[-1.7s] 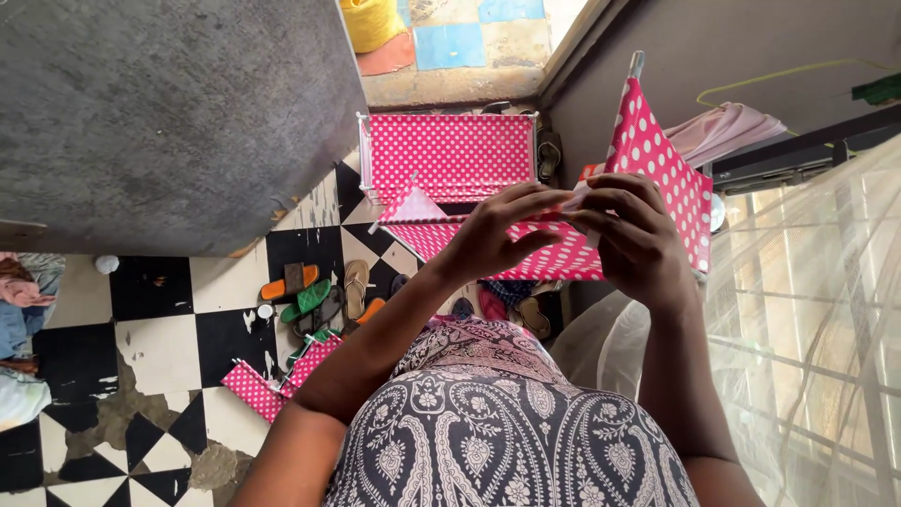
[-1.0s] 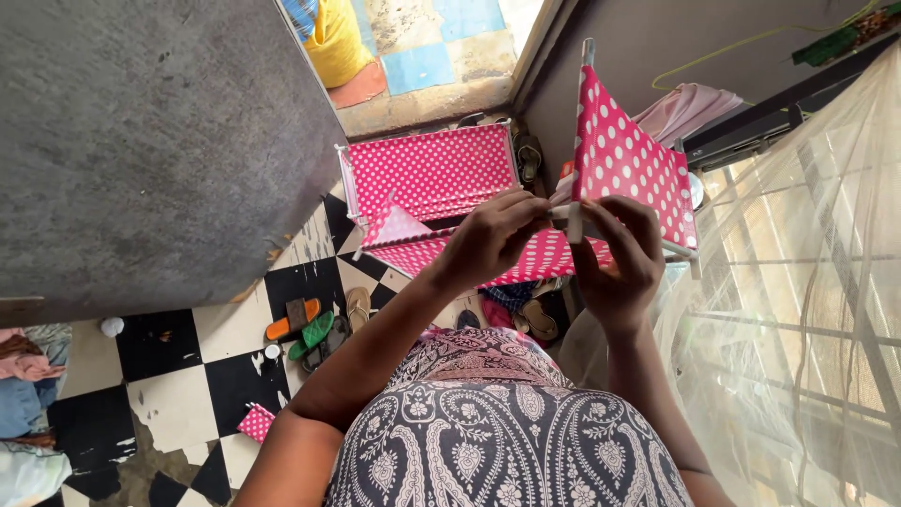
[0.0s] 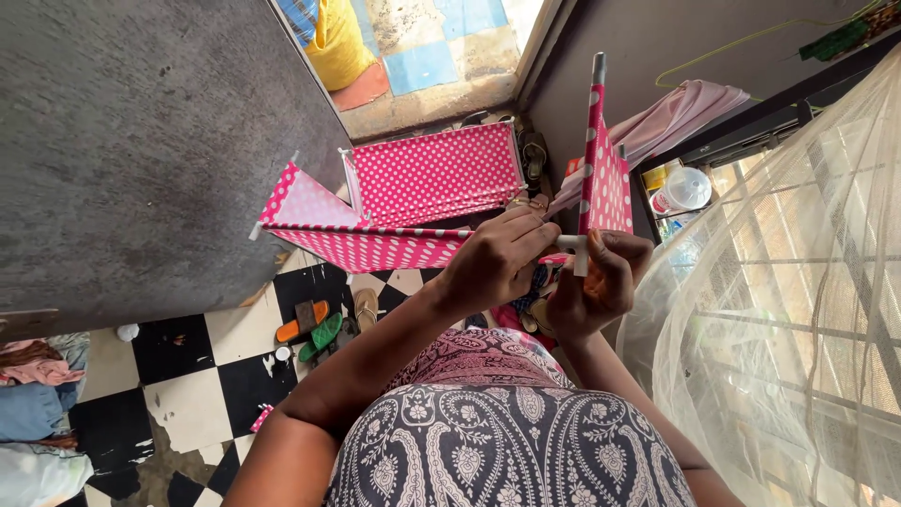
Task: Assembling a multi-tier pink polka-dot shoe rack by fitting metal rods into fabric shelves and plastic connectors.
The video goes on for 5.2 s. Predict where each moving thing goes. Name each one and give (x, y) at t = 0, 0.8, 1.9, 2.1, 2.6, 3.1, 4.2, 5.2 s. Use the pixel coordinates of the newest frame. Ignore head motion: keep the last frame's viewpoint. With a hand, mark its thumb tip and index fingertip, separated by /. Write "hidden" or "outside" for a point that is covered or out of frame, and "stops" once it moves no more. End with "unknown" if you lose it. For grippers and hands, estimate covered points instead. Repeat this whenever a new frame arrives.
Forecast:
pink polka-dot single shelf section with side panels: (436, 249) (500, 248) (501, 255) (492, 234) (481, 210) (486, 217) (475, 250) (445, 273)
left hand: (534, 258)/(556, 228) (514, 217)/(522, 188) (522, 215)/(531, 183) (478, 202)/(483, 173) (312, 221)/(313, 218) (345, 206)/(347, 207) (317, 249)/(318, 252) (288, 267)/(292, 274)
right hand: (575, 254)/(589, 236) (583, 205)/(591, 181) (590, 196)/(601, 183) (613, 170)/(624, 162) (654, 169)/(676, 153) (666, 193)/(695, 178) (658, 194)/(664, 188) (608, 228)/(599, 248)

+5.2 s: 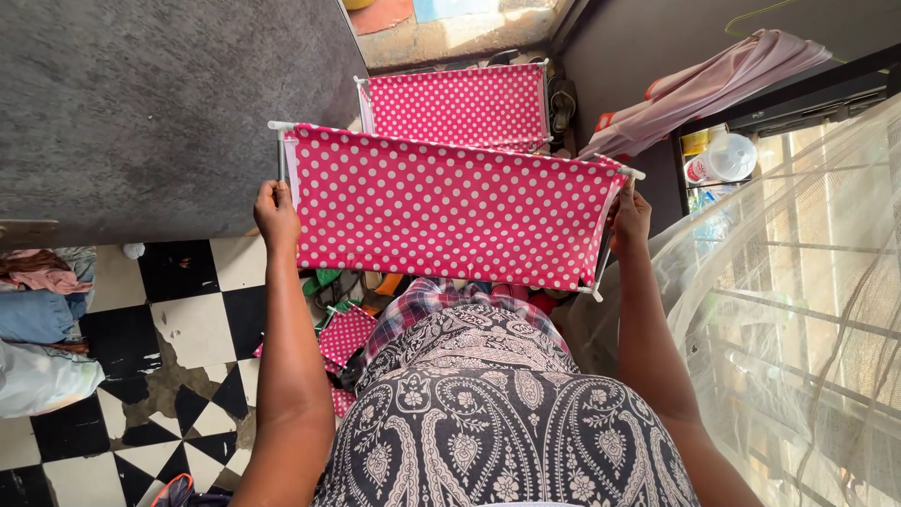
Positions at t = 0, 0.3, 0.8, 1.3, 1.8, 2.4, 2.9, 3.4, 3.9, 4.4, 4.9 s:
pink polka-dot single shelf section with side panels: (450, 208) (455, 208) (459, 213) (454, 200) (459, 212) (459, 232) (447, 241) (456, 243) (456, 251) (455, 247) (435, 239)
left hand: (283, 181)/(288, 189) (336, 198)/(292, 188) (316, 187)/(295, 193) (300, 185)/(296, 192) (302, 212)/(296, 210) (297, 235)/(292, 231) (305, 244)/(297, 239) (309, 248)/(304, 240) (312, 249)/(306, 252) (314, 269)/(315, 260) (297, 280)/(290, 267)
right hand: (633, 180)/(618, 201) (629, 178)/(615, 200) (623, 180)/(612, 201) (614, 195)/(615, 211) (622, 218)/(627, 213) (615, 230)/(622, 225) (614, 235)/(620, 223) (615, 234)/(621, 220) (618, 230)/(622, 223) (614, 229)/(624, 217) (603, 220)/(614, 208)

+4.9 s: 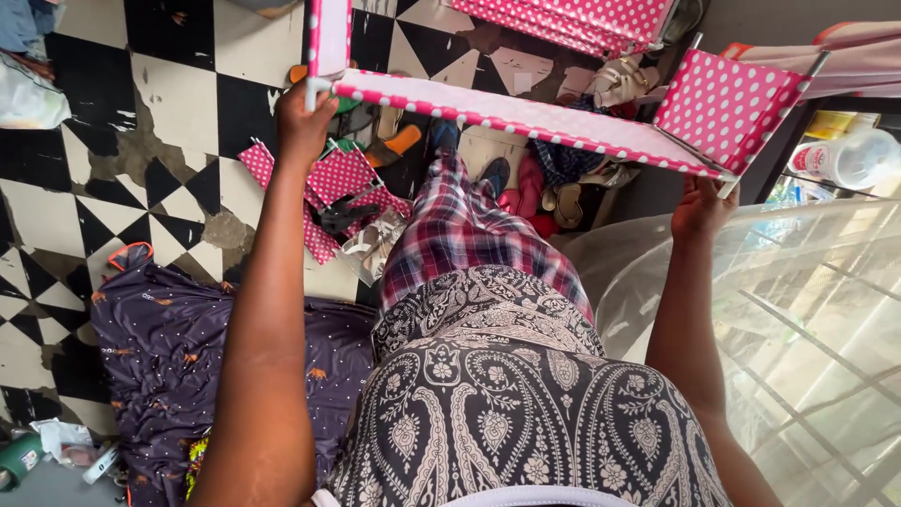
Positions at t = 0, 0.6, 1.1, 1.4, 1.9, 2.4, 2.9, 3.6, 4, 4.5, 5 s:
pink polka-dot single shelf section with side panels: (514, 117) (496, 146) (485, 145) (486, 140) (396, 89) (400, 26) outside outside outside outside outside
pink polka-dot multi-tier shoe rack: (570, 17) (570, 17) (570, 17) (570, 17) (570, 17) (570, 17) (570, 17) (570, 17) (561, 22) (561, 7) outside
left hand: (337, 101)/(333, 79) (325, 93)/(326, 90) (323, 86)/(322, 86) (341, 100)/(333, 98) (434, 129)/(429, 124) (428, 70)/(423, 62) (443, 28)/(434, 23) (429, 31)/(416, 34) (430, 33)/(419, 36) (419, 27)/(407, 30) (411, 26)/(402, 22)
right hand: (703, 173)/(724, 164) (680, 164)/(684, 158) (660, 168)/(659, 158) (653, 171)/(663, 155) (610, 179)/(614, 170) (597, 103)/(593, 115) (554, 19)/(551, 34) outside outside outside outside

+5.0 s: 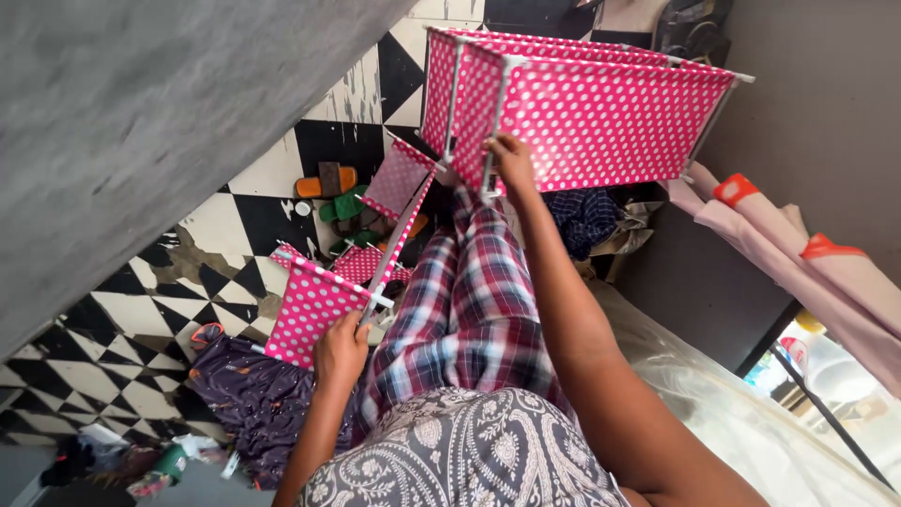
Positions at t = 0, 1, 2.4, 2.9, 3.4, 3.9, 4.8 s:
pink polka-dot single shelf section with side panels: (383, 261) (366, 295) (442, 295) (451, 286) (456, 283) (459, 285) (475, 287)
pink polka-dot multi-tier shoe rack: (577, 115) (556, 130) (654, 183) (654, 175) (658, 176) (650, 182) (695, 157)
left hand: (367, 326)/(359, 318) (393, 317)/(384, 311) (438, 335)/(443, 331) (445, 331)/(453, 325) (446, 329)/(454, 323) (447, 333)/(455, 328) (447, 334)/(454, 335)
right hand: (490, 141)/(485, 138) (692, 188)/(681, 182) (835, 334)/(817, 321) (840, 315)/(825, 303) (844, 317)/(827, 305) (830, 323)/(814, 310) (896, 316)/(885, 305)

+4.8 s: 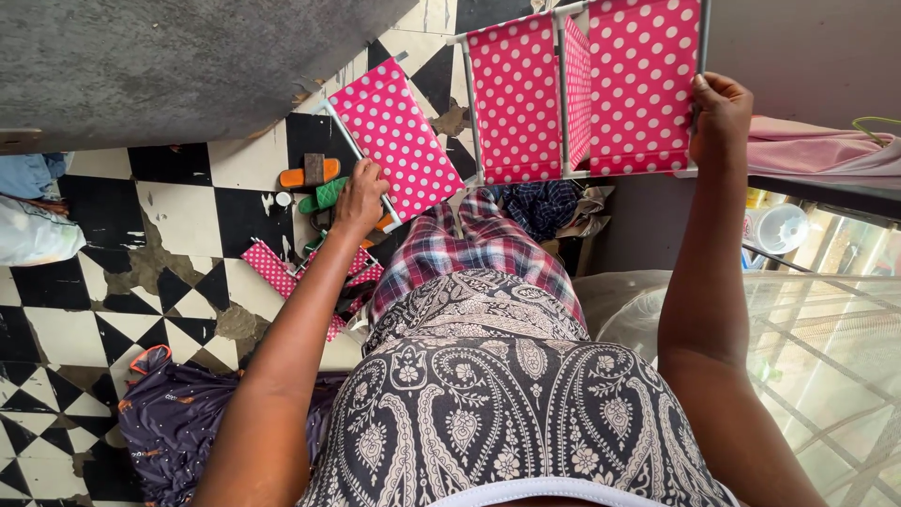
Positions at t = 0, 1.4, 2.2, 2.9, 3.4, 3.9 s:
pink polka-dot single shelf section with side panels: (397, 138) (417, 155) (402, 114) (387, 126) (383, 122) (326, 131)
pink polka-dot multi-tier shoe rack: (577, 90) (584, 93) (548, 119) (533, 116) (531, 117) (501, 120)
left hand: (375, 192)/(382, 193) (389, 183)/(394, 177) (435, 141)/(408, 160) (440, 162)/(424, 163) (442, 150)/(428, 155) (416, 132)/(392, 138)
right hand: (699, 74)/(693, 73) (719, 63)/(706, 63) (665, 81)/(656, 79) (621, 86)/(617, 85) (630, 85)/(629, 79) (590, 101)/(593, 89)

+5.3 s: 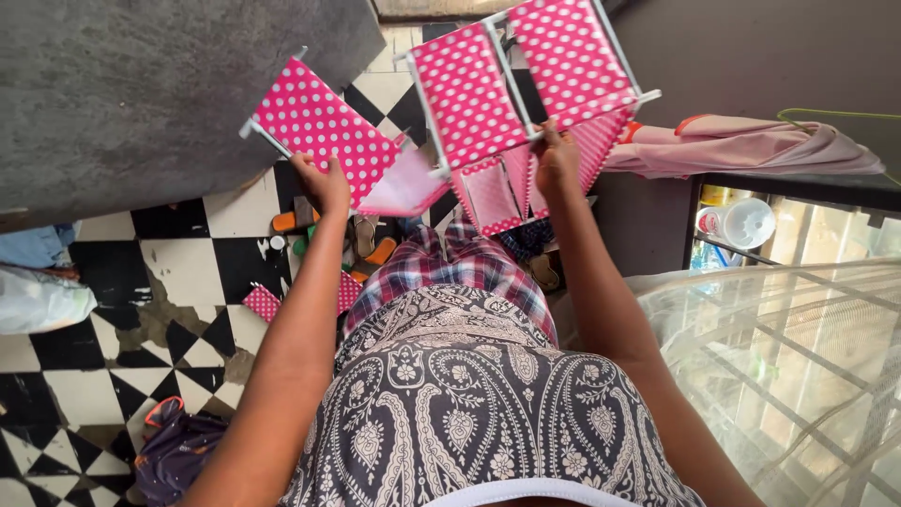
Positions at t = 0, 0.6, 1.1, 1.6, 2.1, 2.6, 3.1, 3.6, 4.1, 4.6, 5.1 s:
pink polka-dot single shelf section with side panels: (345, 148) (387, 101) (392, 102) (385, 100) (399, 98) (401, 101) (400, 101) (401, 99) (392, 99) stops
pink polka-dot multi-tier shoe rack: (524, 106) (585, 82) (574, 79) (586, 78) (602, 86) (608, 86) (603, 85) stops
left hand: (334, 154)/(309, 155) (350, 121)/(322, 114) (351, 117)/(351, 106) (338, 114)/(345, 100) (351, 113)/(360, 97) (353, 115)/(358, 100) (352, 113)/(358, 97) (352, 114)/(359, 98) (350, 115)/(349, 100) stops
right hand: (552, 117)/(541, 123) (625, 96)/(617, 96) (623, 82)/(615, 83) (645, 94)/(637, 96) (666, 96)/(658, 101) (670, 97)/(661, 101) (668, 98)/(658, 103) (664, 99)/(659, 102) (664, 100)/(657, 104) stops

